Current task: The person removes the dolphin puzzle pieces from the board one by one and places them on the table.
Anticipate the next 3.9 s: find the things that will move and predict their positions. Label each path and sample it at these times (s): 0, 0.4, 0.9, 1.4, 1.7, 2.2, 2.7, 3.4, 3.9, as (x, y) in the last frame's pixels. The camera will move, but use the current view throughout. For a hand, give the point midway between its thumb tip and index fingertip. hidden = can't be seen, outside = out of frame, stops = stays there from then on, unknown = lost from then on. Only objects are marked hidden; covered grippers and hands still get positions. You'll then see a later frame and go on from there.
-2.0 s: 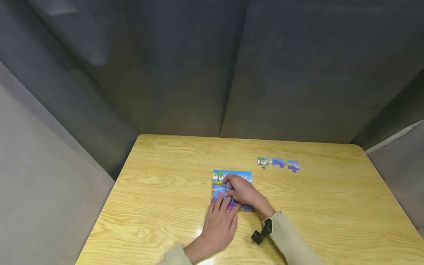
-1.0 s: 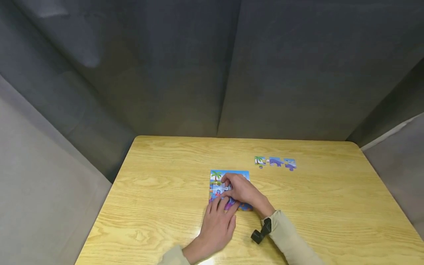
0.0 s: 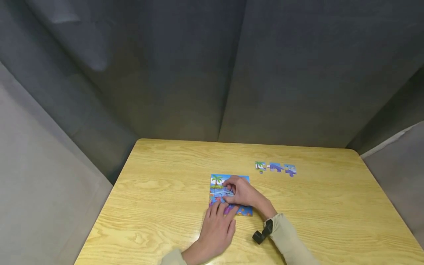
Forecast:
blue puzzle piece with water and island shore: (221, 192) (223, 191) (228, 189) (242, 186) (251, 185) (264, 183) stops
right hand: (229, 191) (231, 190) (235, 187) (249, 185) (257, 184) (270, 183) (271, 182) (271, 181) (268, 177)

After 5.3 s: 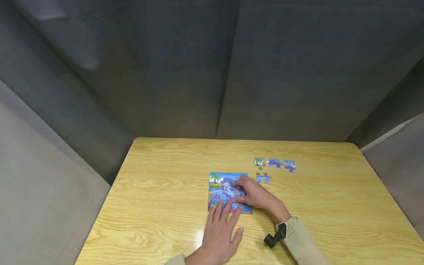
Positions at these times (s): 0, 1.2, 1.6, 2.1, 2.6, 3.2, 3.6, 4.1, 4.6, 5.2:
purple and white puzzle piece with dolphin body: (229, 191) (229, 189) (229, 189) (227, 187) (227, 187) (229, 187) (230, 187) (239, 184) (259, 180) (278, 177)
right hand: (237, 192) (237, 190) (236, 189) (236, 189) (236, 190) (237, 189) (239, 189) (246, 187) (267, 181) (284, 178)

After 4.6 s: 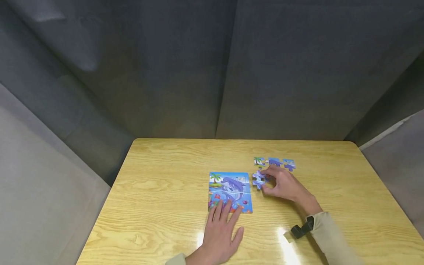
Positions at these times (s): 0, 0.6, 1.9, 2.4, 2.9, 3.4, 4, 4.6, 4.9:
purple and white puzzle piece with dolphin body: (259, 179) (277, 176) stops
right hand: (266, 180) (284, 178) (287, 175) (275, 181) (255, 189) (250, 189) stops

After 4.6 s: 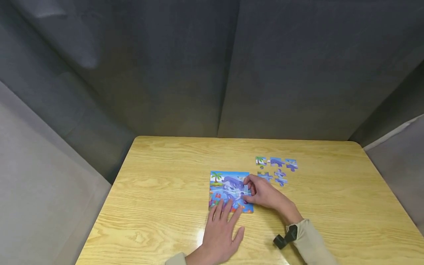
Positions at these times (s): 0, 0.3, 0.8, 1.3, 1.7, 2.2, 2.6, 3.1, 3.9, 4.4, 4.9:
blue puzzle piece with dolphin back and wave: (244, 190) (244, 190) (244, 189) (244, 189) (255, 184) (277, 178) (291, 176) (297, 178) stops
right hand: (248, 190) (248, 191) (248, 191) (250, 188) (262, 183) (284, 179) (296, 177) (302, 178) (301, 178) (302, 177) (303, 174)

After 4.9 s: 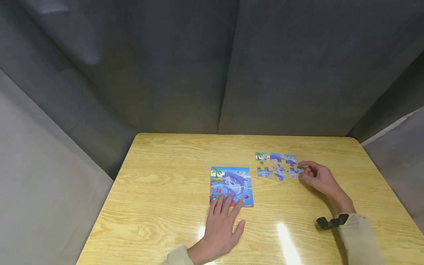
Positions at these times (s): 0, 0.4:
right hand: (302, 169) (287, 174)

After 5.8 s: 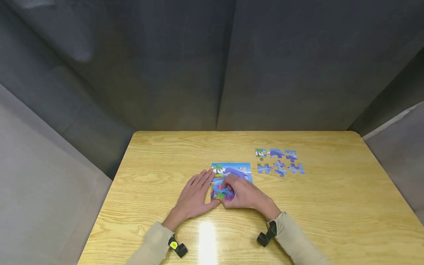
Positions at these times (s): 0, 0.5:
puzzle piece with coral and red fish: (221, 193) (229, 191)

